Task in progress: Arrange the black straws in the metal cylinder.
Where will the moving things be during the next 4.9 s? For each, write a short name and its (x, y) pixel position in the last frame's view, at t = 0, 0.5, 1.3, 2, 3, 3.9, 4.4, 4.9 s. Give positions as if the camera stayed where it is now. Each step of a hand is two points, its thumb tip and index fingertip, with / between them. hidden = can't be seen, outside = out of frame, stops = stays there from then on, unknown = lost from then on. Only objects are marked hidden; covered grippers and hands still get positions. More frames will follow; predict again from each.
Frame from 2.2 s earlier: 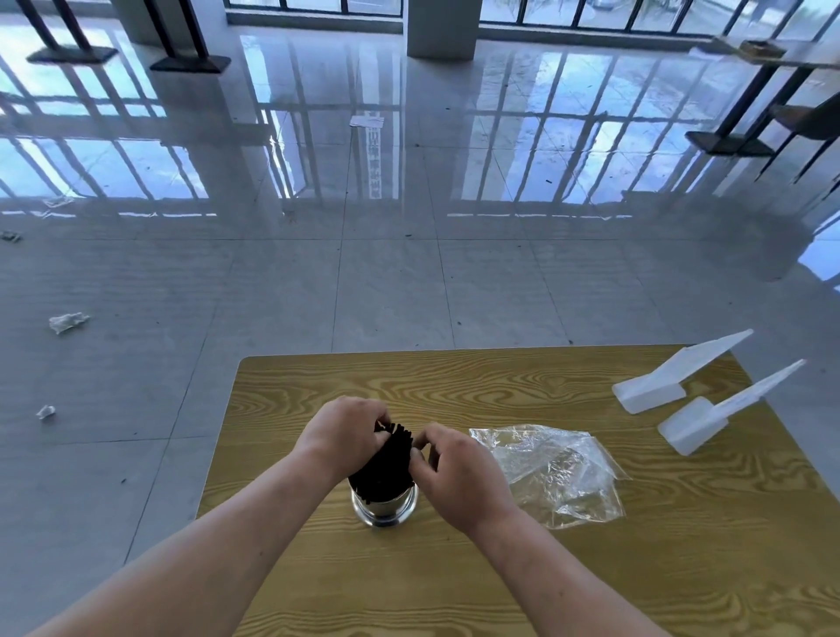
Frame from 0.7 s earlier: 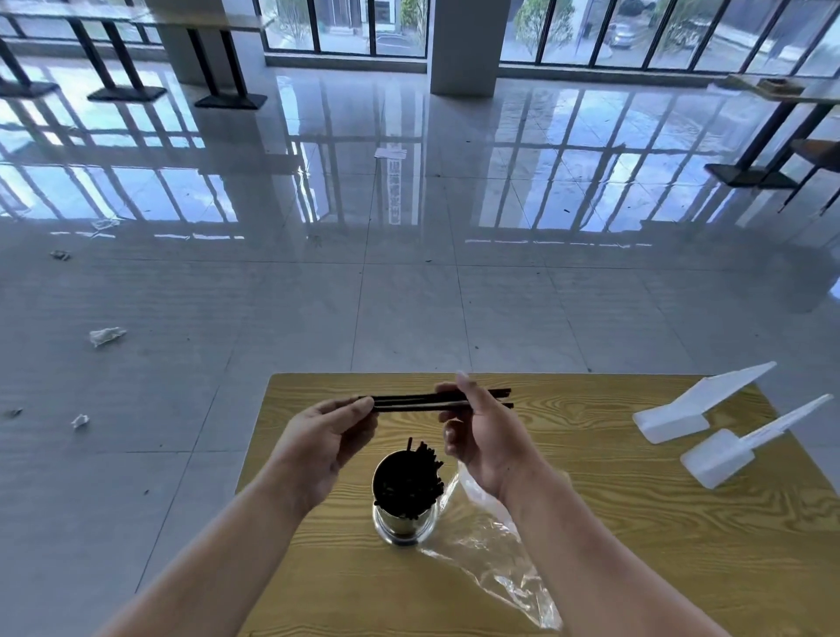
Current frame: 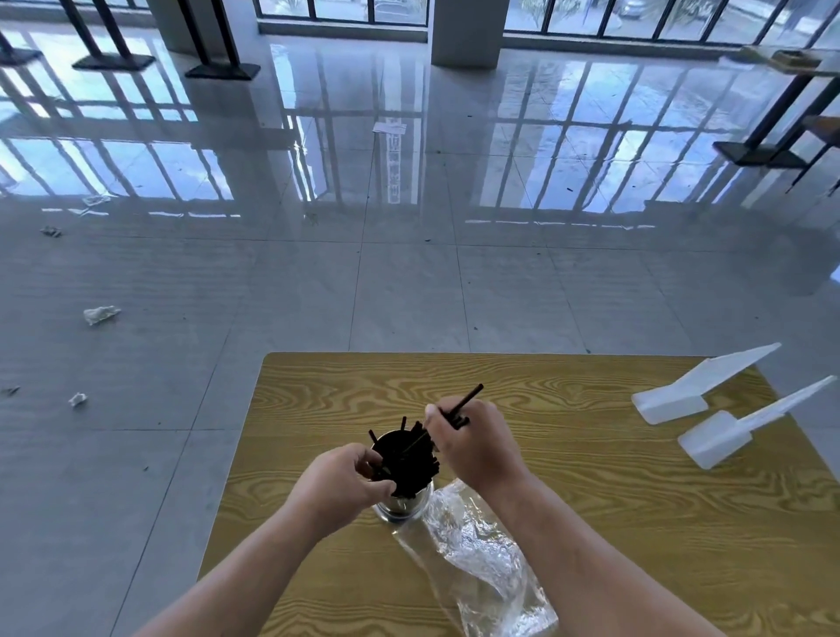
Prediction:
bunch of black straws: (423, 444) (411, 457) (412, 452) (411, 454) (399, 457) (393, 462) (397, 461) (400, 386)
left hand: (394, 486)/(382, 471) (422, 504)/(408, 465) (415, 482)/(415, 462) (407, 467)/(412, 460) (402, 484)/(390, 459) (383, 474)/(355, 420) (371, 434)/(366, 437) (348, 371)/(344, 371)
right hand: (432, 407)/(451, 443) (437, 435)/(440, 443) (432, 463)/(427, 470) (435, 457)/(430, 467) (422, 462)/(415, 469) (413, 466)/(406, 476) (424, 463)/(417, 472) (408, 400)/(400, 417)

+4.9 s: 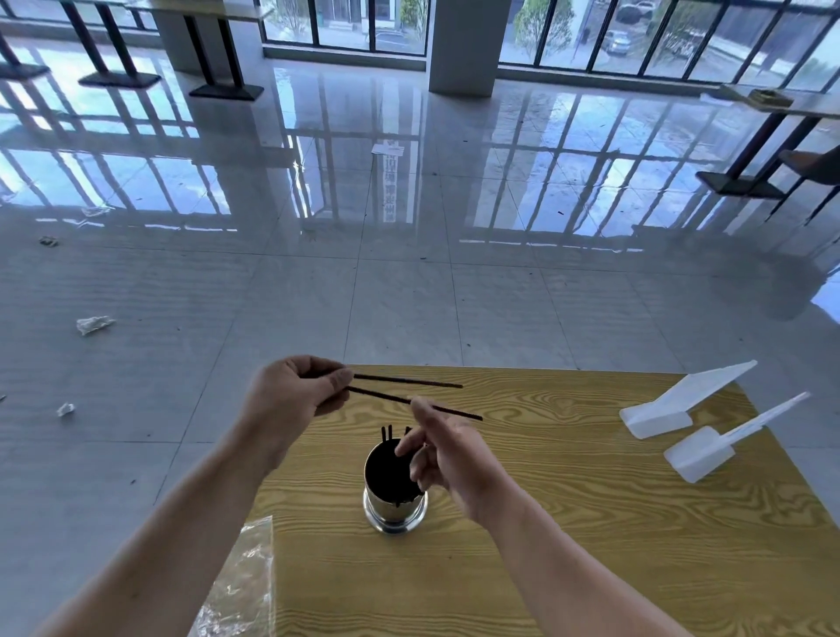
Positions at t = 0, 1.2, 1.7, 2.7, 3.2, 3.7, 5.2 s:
bunch of black straws: (400, 391) (404, 461) (402, 464) (417, 399) (418, 447) (407, 471) (398, 431)
left hand: (351, 377)/(347, 377) (413, 505)/(409, 484) (391, 457)/(388, 451) (370, 401)/(371, 400) (378, 444)/(378, 445) (417, 449)/(412, 409) (399, 396)/(398, 391)
right hand: (408, 404)/(399, 423) (429, 443)/(428, 459) (428, 449)/(425, 462) (445, 371)/(431, 388) (417, 423)/(426, 446) (431, 442)/(434, 425) (431, 448)/(430, 456)

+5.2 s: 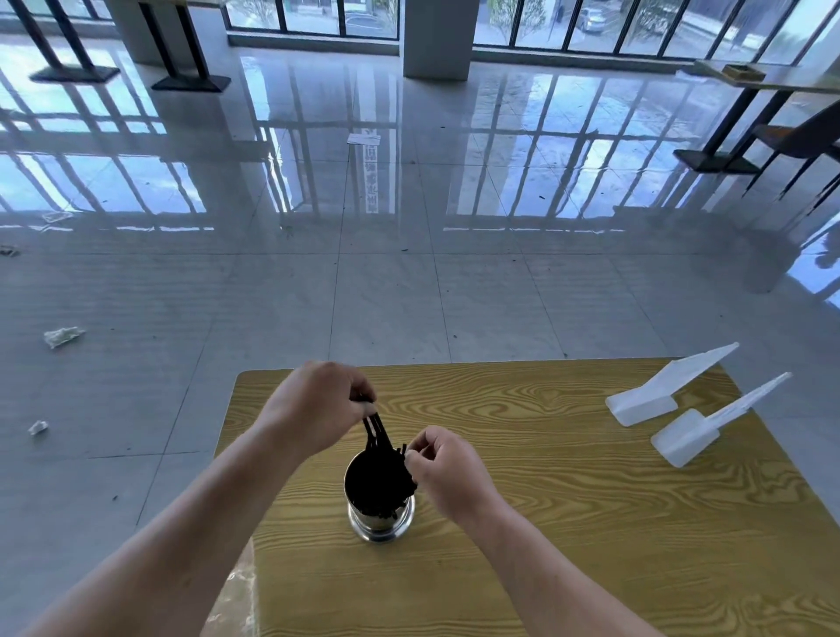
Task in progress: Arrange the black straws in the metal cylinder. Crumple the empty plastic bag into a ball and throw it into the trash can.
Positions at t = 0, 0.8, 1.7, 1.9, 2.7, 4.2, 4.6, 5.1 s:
bunch of black straws: (377, 440) (415, 418) (375, 478) (375, 478) (375, 478) hidden hidden hidden
clear plastic bag: (155, 605) (155, 605) (155, 605) (155, 605) (189, 550) outside outside outside
left hand: (374, 406)/(372, 401) (340, 452)/(337, 449) (226, 589)/(165, 526) (184, 624)/(84, 591) (187, 531)/(202, 503) outside/(836, 612) outside outside/(728, 624)
right hand: (411, 458)/(411, 466) (422, 386)/(409, 415) (231, 578)/(252, 550) (205, 635)/(222, 579) (255, 545)/(263, 532) outside/(796, 595) outside outside

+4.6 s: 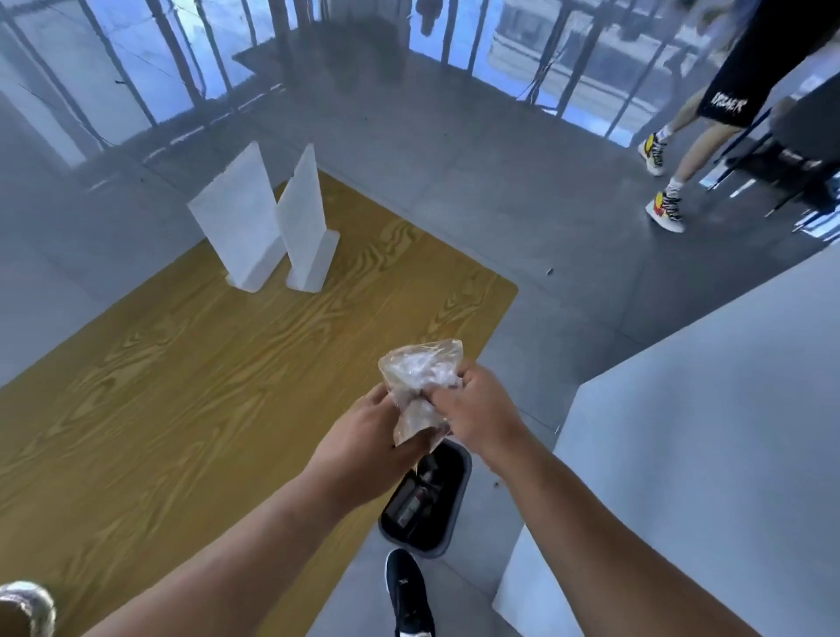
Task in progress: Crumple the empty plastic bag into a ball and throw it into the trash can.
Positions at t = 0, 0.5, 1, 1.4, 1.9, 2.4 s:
clear plastic bag: (420, 384) (494, 435) (459, 483) (445, 489) (433, 483) (451, 465)
left hand: (443, 430)/(434, 395) (414, 433)/(397, 383) (428, 418)/(412, 369) stops
right hand: (422, 384)/(422, 381) (507, 428)/(507, 421) (476, 483)/(471, 482) (463, 487)/(453, 491) (429, 504)/(435, 494) (420, 486)/(435, 460)

